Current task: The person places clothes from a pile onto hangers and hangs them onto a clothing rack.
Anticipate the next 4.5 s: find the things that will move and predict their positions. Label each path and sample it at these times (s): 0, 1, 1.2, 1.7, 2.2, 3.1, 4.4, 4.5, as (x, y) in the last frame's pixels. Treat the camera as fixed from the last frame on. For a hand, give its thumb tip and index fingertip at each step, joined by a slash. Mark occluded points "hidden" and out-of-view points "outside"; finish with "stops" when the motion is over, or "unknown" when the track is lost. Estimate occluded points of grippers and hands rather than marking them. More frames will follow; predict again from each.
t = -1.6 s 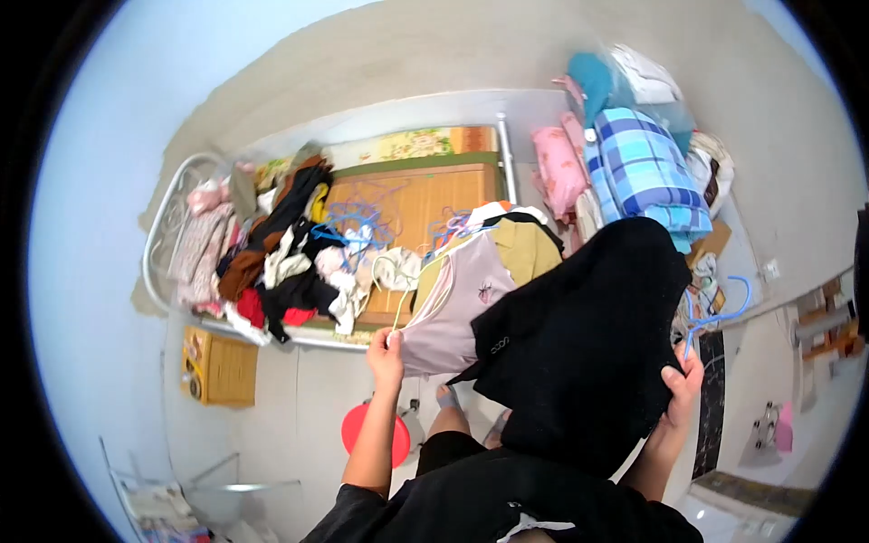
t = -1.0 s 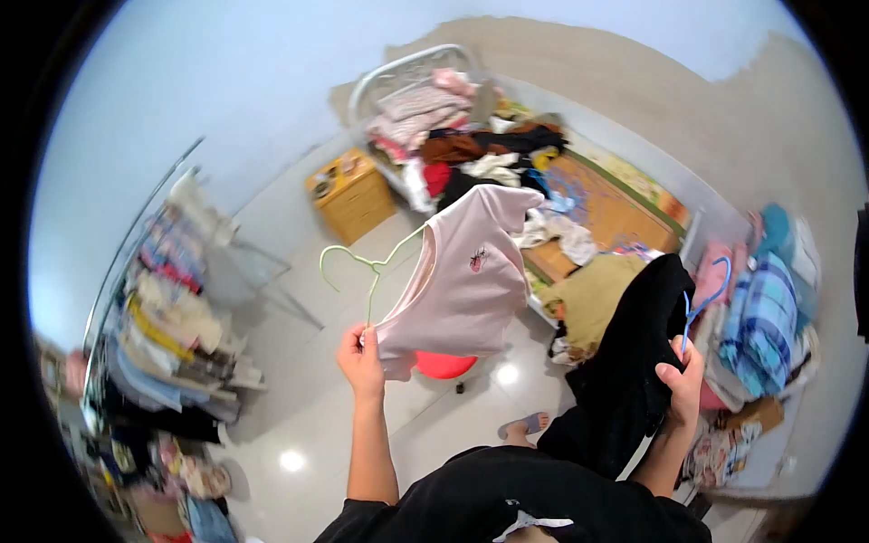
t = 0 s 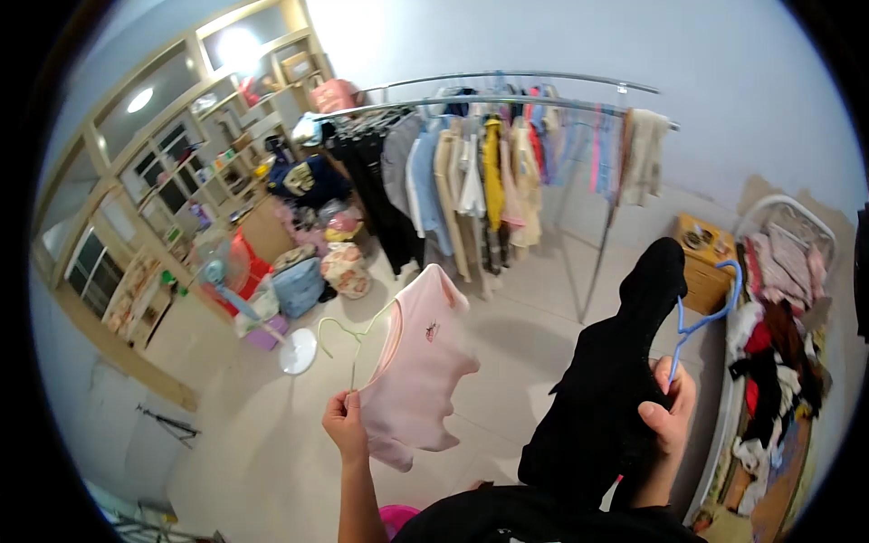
black garment on blue hanger: (608, 387) (321, 235) (315, 219) (308, 194) (300, 173) (321, 165) stops
pink top on green hanger: (418, 367) (273, 283) (271, 257) (281, 213) (280, 187) (290, 174) (299, 195) (309, 192)
left hand: (355, 394)/(357, 394) (251, 313)/(252, 315) (249, 280)/(250, 283) (255, 232)/(255, 234) (260, 201)/(260, 202) (274, 179)/(274, 180) (287, 192)/(282, 192) (298, 188)/(294, 188)
right hand: (645, 405)/(665, 390) (319, 190)/(325, 197) (316, 179)/(321, 184) (292, 171)/(297, 170) (290, 146)/(293, 146) (322, 129)/(324, 128) (320, 197)/(320, 194) (330, 194)/(331, 193)

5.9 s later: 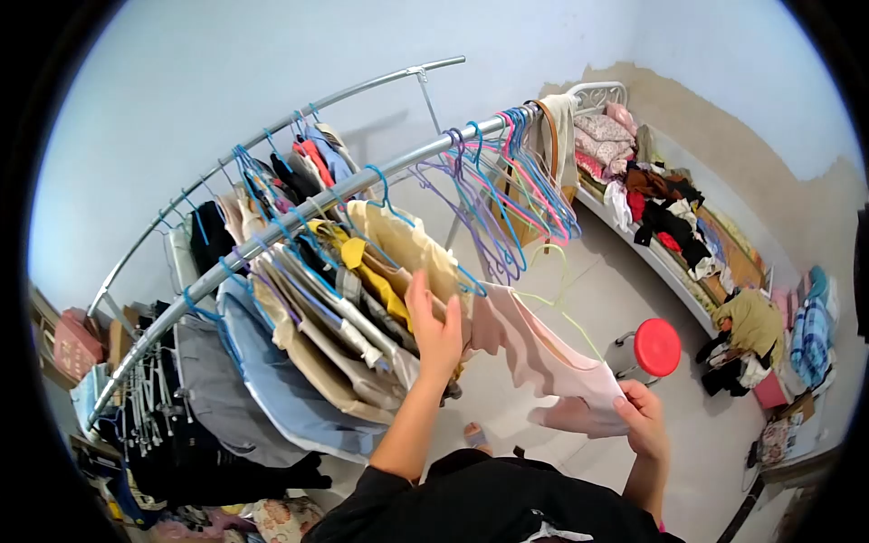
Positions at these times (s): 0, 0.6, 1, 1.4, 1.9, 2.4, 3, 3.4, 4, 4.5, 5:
pink top on green hanger: (550, 364) (518, 287) (478, 280) (537, 324) (536, 383) (461, 444) (284, 416) (302, 343) (328, 347) (328, 347) hidden
bunch of purple hangers: (475, 217) (475, 217) (475, 217) (475, 217) (475, 217) (475, 217) (475, 217) (475, 217) (475, 217) (439, 215) (593, 298)
left hand: (454, 300)/(423, 274) (409, 285)/(396, 246) (396, 300)/(378, 261) (360, 335)/(341, 313) (327, 367)/(317, 351) (291, 373)/(284, 353) (267, 403)/(255, 379) (284, 411)/(264, 392) (507, 275)/(491, 258) (493, 234)/(497, 243) (673, 292)/(669, 296)
right hand: (617, 399)/(608, 394) (599, 315)/(586, 308) (564, 289)/(552, 281) (632, 288)/(621, 289) (607, 330)/(592, 336) (614, 414)/(574, 411) (264, 393)/(261, 367) (339, 381)/(332, 363) (576, 343)/(571, 339) (603, 317)/(597, 315) (687, 307)/(679, 308)

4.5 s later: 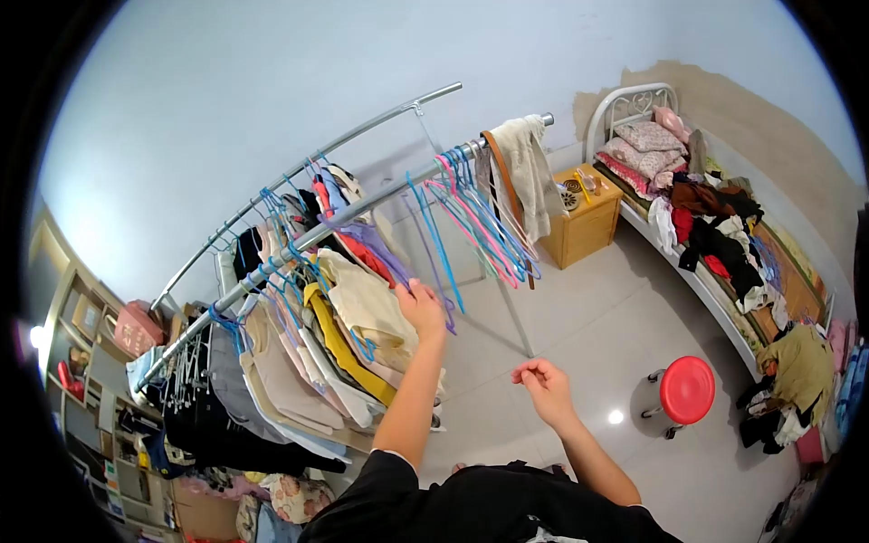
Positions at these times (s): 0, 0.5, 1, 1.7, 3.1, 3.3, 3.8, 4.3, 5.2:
bunch of purple hangers: (387, 258) (561, 344) (748, 378) (830, 382) (771, 262) stops
olive shirt on blue hanger: (801, 367) (801, 367) (801, 367) (801, 367) (801, 367) (801, 367) (806, 375) (826, 363) (826, 369)
black printed T-shirt on pink hanger: hidden hidden hidden hidden hidden hidden hidden (834, 332) (813, 364)
left hand: (415, 280)/(421, 288) (638, 353)/(635, 356) (767, 361)/(773, 377) unknown
right hand: (525, 374)/(518, 370) (655, 373)/(648, 372) (774, 360)/(765, 370) unknown

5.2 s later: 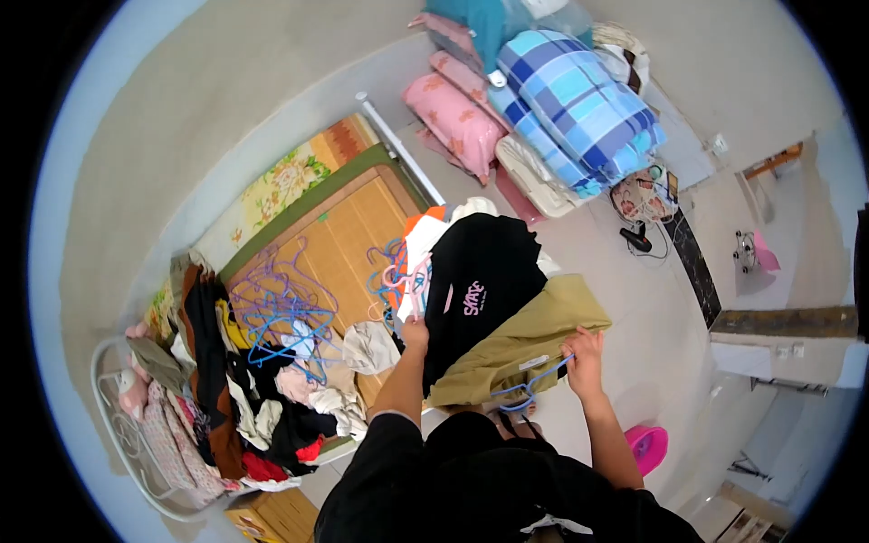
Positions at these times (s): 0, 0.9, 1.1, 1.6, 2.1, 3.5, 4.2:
olive shirt on blue hanger: (523, 346) (701, 370) (726, 372) (750, 344) (763, 335) outside outside
black printed T-shirt on pink hanger: (478, 285) (698, 351) (723, 345) (750, 298) (772, 301) outside outside
left hand: (421, 317)/(418, 315) (722, 342)/(723, 333) (739, 342)/(738, 339) (757, 298)/(751, 307) (778, 327)/(775, 333) outside outside
right hand: (565, 348)/(567, 346) (744, 409)/(744, 409) (740, 406)/(737, 407) (768, 357)/(767, 357) (772, 379)/(773, 377) outside outside

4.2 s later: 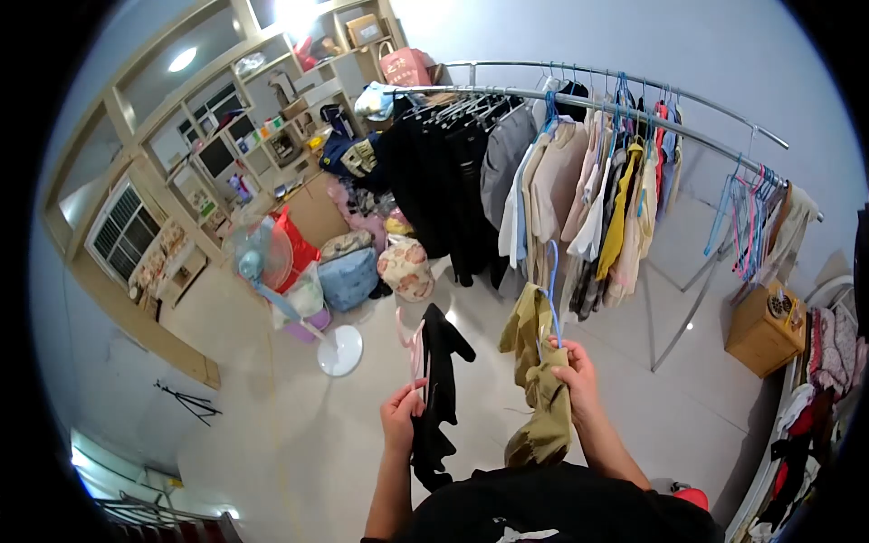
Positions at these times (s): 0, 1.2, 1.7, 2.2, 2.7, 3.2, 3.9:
olive shirt on blue hanger: (539, 380) (552, 181) (560, 172) (560, 172) (560, 172) (560, 172) hidden
black printed T-shirt on pink hanger: (437, 394) (460, 183) (507, 171) (525, 147) hidden hidden hidden
blue and green hanger pair: (720, 217) (720, 217) (720, 217) (720, 217) (720, 217) (725, 193) (743, 335)
left hand: (415, 393)/(425, 382) (471, 163)/(480, 165) (532, 124)/(537, 128) (540, 142)/(539, 133) (688, 215)/(693, 211) (713, 216)/(716, 213) (751, 356)/(744, 373)
right hand: (554, 373)/(556, 346) (562, 170)/(577, 163) (555, 177)/(563, 168) (628, 222)/(629, 216) (722, 235)/(746, 227) (732, 217)/(734, 224) (733, 386)/(732, 383)

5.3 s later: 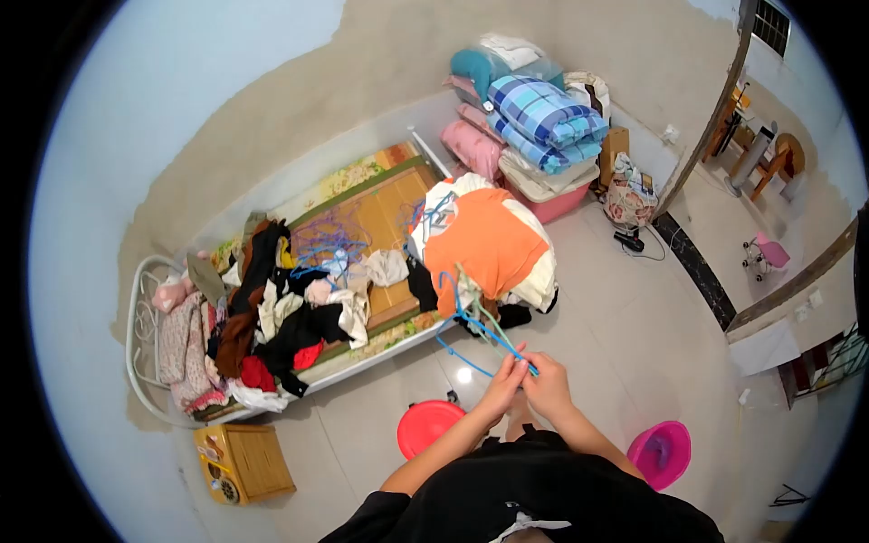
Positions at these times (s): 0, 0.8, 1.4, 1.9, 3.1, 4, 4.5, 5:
blue and green hanger pair: (475, 329) (400, 255) (318, 244) (324, 230) stops
orange top on hanger: (482, 247) (482, 247) (482, 247) (484, 246) (496, 205) (468, 228) (479, 218) (568, 261)
cream garment on blue hanger: (536, 271) (536, 271) (536, 271) (536, 271) (501, 232) (530, 251) (531, 244) (570, 275)
gray garment on black clip hanger: hidden hidden hidden hidden (451, 172) (480, 230) (473, 203) (547, 186)
left hand: (524, 362)/(523, 346) (444, 229)/(434, 225) (367, 217)/(356, 218) (442, 250)/(433, 251) (451, 193)/(455, 197) (429, 245)/(424, 246) (432, 218)/(435, 219) (520, 186)/(526, 187)
right hand: (524, 367)/(522, 357) (465, 244)/(460, 235) (459, 224)/(458, 223) (470, 227)/(470, 227) (527, 159)/(519, 146) (492, 186)/(492, 184) (500, 192)/(497, 184) (598, 254)/(600, 240)

